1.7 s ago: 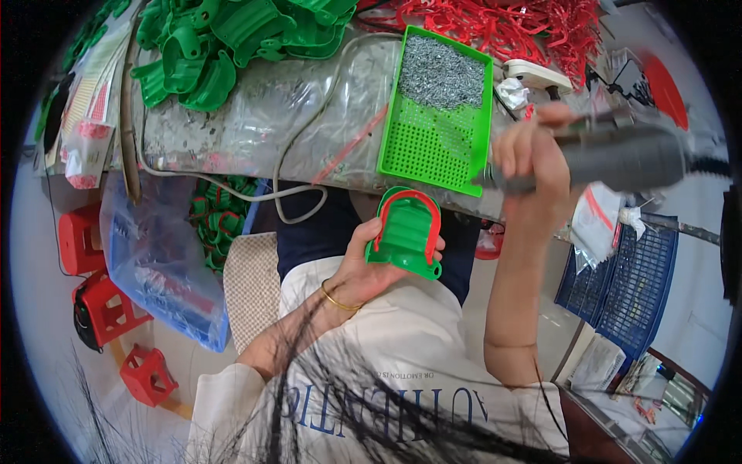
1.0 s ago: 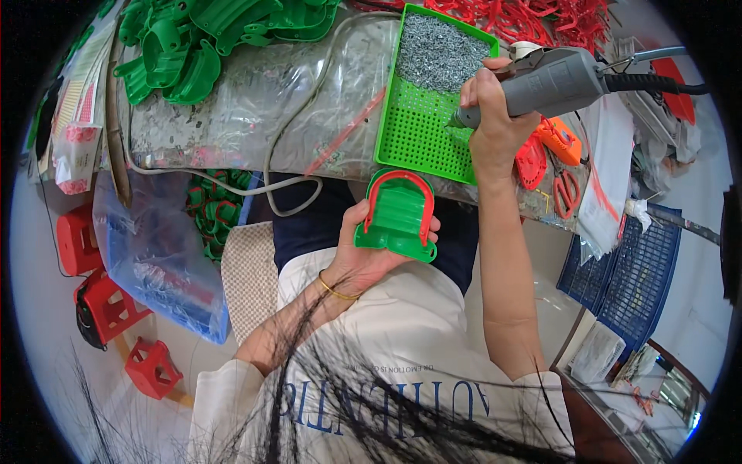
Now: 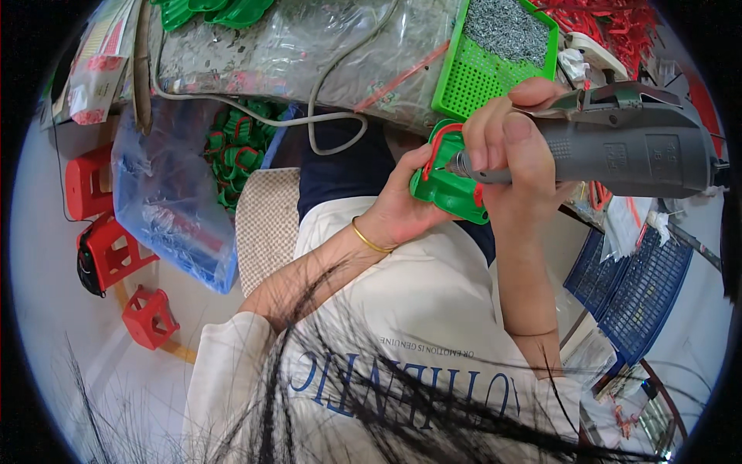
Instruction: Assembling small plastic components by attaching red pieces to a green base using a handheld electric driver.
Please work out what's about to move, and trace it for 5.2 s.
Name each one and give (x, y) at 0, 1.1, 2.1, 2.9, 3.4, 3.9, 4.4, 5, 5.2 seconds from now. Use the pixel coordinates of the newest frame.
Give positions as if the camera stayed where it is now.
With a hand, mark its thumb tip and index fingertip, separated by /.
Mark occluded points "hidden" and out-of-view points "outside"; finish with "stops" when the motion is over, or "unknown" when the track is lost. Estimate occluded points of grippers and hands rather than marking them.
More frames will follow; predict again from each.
grey electric screwdriver: (591, 151) (674, 169) hidden hidden hidden hidden hidden hidden hidden
green plastic base with red rim: (450, 174) (414, 186) hidden hidden hidden hidden hidden hidden hidden
green plastic base: hidden hidden outside (454, 88) (475, 171) (479, 165) (488, 160) (484, 142) (498, 128)
red U-shaped toothed piece: hidden hidden hidden hidden hidden hidden hidden (647, 73) (593, 112)
left hand: (424, 139)/(468, 141) (383, 160)/(420, 141) outside (411, 78)/(427, 59) (458, 106)/(508, 127) (451, 114)/(493, 119) (458, 119)/(503, 137) (448, 104)/(500, 124) (460, 94)/(507, 110)
right hand: (501, 119)/(507, 89) (655, 159)/(642, 93) unknown

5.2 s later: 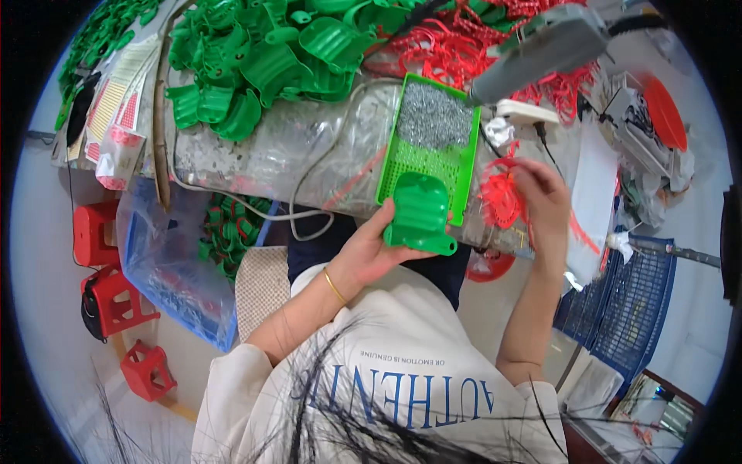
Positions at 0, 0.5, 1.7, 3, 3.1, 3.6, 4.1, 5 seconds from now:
grey electric screwdriver: (540, 53) (540, 53) (540, 53) (535, 69) (532, 115) (523, 161) (490, 142) (486, 142)
green plastic base: (420, 213) (422, 216) (414, 210) (425, 258) (427, 261) (411, 258) (406, 254) (406, 253)
red U-shaped toothed piece: (506, 176) (424, 181) (421, 189) (432, 225) (435, 226) (416, 225) stops
left hand: (386, 197)/(430, 196) (399, 202)/(428, 193) (404, 224)/(404, 171) (403, 242)/(439, 243) (405, 245)/(443, 246) (389, 240)/(432, 244) stops
right hand: (518, 169)/(517, 159) (461, 195)/(462, 186) (441, 196)/(442, 192) (540, 78)/(528, 42) (550, 124)/(515, 72) (483, 138)/(489, 125) (453, 129)/(460, 125) (452, 130)/(459, 126)

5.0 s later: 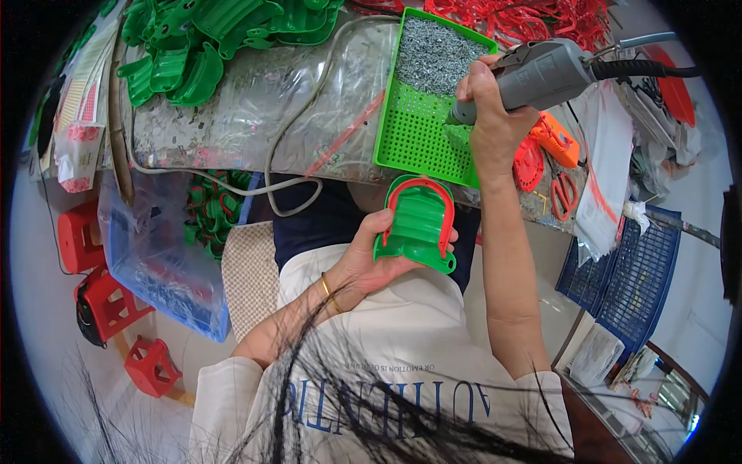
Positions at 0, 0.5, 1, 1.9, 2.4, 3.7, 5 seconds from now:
grey electric screwdriver: (527, 81) (575, 146) (556, 158) (580, 140) (595, 104) (534, 100) (571, 184)
green plastic base: (417, 224) (414, 222) (414, 227) (379, 209) (401, 153) (411, 225) (419, 220)
red U-shaped toothed piece: (423, 183) (418, 180) (418, 183) (377, 160) (401, 104) (416, 184) (422, 174)
left hand: (390, 204)/(443, 209) (386, 202)/(441, 206) (385, 206)/(440, 205) (336, 196)/(408, 175) (357, 133)/(419, 117) (386, 202)/(436, 204) (391, 200)/(441, 198)
right hand: (473, 67)/(482, 63) (509, 111)/(510, 93) (482, 127)/(485, 112) (521, 103)/(522, 83) (535, 68)/(533, 47) (482, 82)/(489, 76) (495, 137)/(504, 125)

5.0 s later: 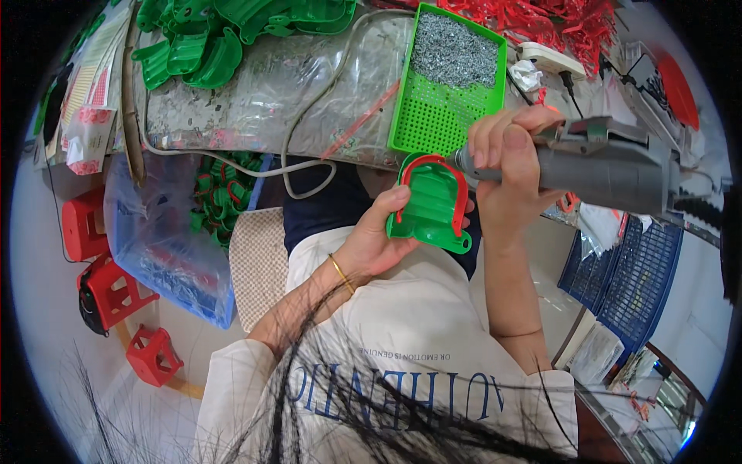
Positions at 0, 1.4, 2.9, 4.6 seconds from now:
grey electric screwdriver: (574, 166) (540, 88) (611, 229) (582, 141)
green plastic base: (430, 204) (422, 200) (417, 220) (419, 203)
red U-shaped toothed piece: (434, 160) (425, 158) (424, 182) (424, 162)
left hand: (405, 182)/(451, 184) (391, 178)/(447, 183) (397, 197)/(437, 199) (391, 170)/(443, 180)
right hand: (505, 123)/(513, 113) (495, 69)/(502, 64) (557, 223)/(555, 185) (534, 105)/(539, 85)

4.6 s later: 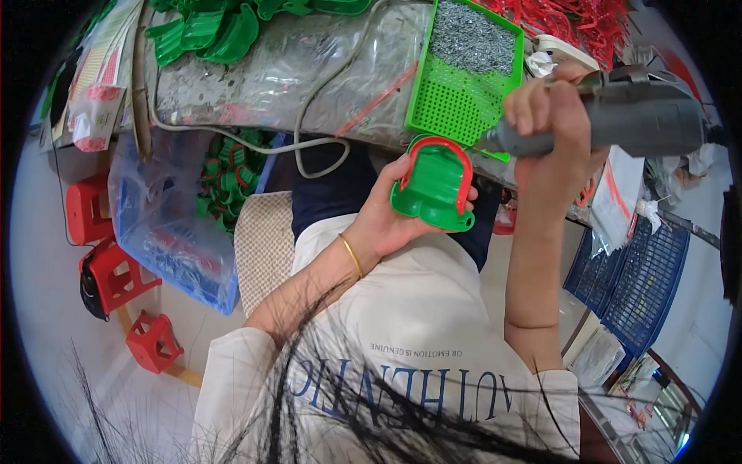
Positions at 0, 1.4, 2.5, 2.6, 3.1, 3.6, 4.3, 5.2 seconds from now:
grey electric screwdriver: (603, 122) (636, 162) hidden hidden hidden hidden hidden hidden
green plastic base: (435, 184) (378, 201) hidden hidden hidden hidden hidden hidden
red U-shaped toothed piece: (441, 143) (395, 165) hidden hidden hidden hidden hidden hidden
green plastic base: hidden hidden (176, 39) (176, 45) (418, 186) (483, 160) (453, 149) (458, 139)
left hand: (407, 149)/(459, 163) (369, 168)/(401, 160) (183, 43)/(175, 44) (162, 55)/(159, 52) (405, 146)/(414, 132) (479, 132)/(478, 98) (401, 100)/(457, 98) (421, 103)/(475, 116)
right hand: (557, 82)/(561, 65) (640, 209)/(627, 115) (635, 118)/(640, 88) (622, 135)/(631, 109) (487, 164)/(495, 121) (502, 176)/(505, 156) (564, 25)/(566, 22) (557, 109)/(545, 98)

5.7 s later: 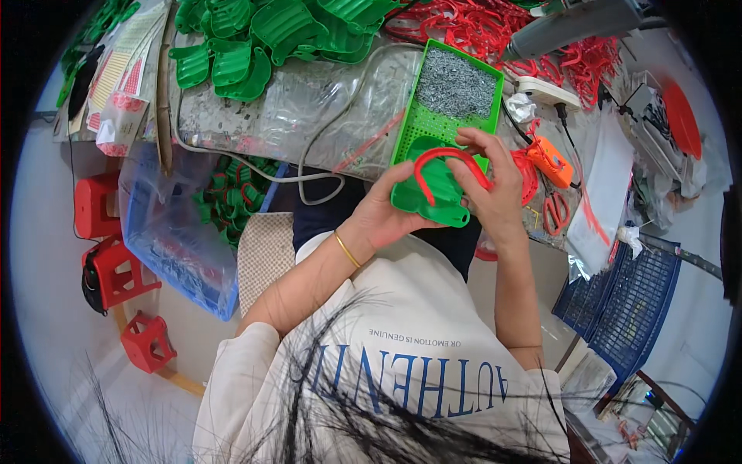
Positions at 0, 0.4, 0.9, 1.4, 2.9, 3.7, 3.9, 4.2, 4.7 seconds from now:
grey electric screwdriver: (574, 23) (574, 23) (574, 23) (574, 23) (574, 23) (598, 97) (599, 113) (548, 114) (525, 114)
green plastic base: (431, 186) (428, 177) (423, 173) (428, 177) (423, 203) (424, 214) (427, 222) stops
red U-shaped toothed piece: (446, 154) (432, 160) (447, 153) (450, 160) (431, 161) (433, 179) (437, 187) (434, 190) (431, 189)
left hand: (408, 157)/(445, 161) (396, 147)/(443, 153) (403, 169)/(424, 142) (412, 177)/(427, 144) (393, 184)/(445, 177) (401, 200)/(446, 196) (404, 204)/(450, 204) (404, 207)/(449, 211) (399, 205)/(445, 214)
right hand: (460, 163)/(464, 139) (464, 163)/(463, 146) (465, 156)/(464, 149) (464, 157)/(461, 151) (457, 182)/(462, 155) (579, 116)/(550, 66) (551, 121)/(546, 100) (502, 97)/(510, 88) (485, 99)/(493, 94)

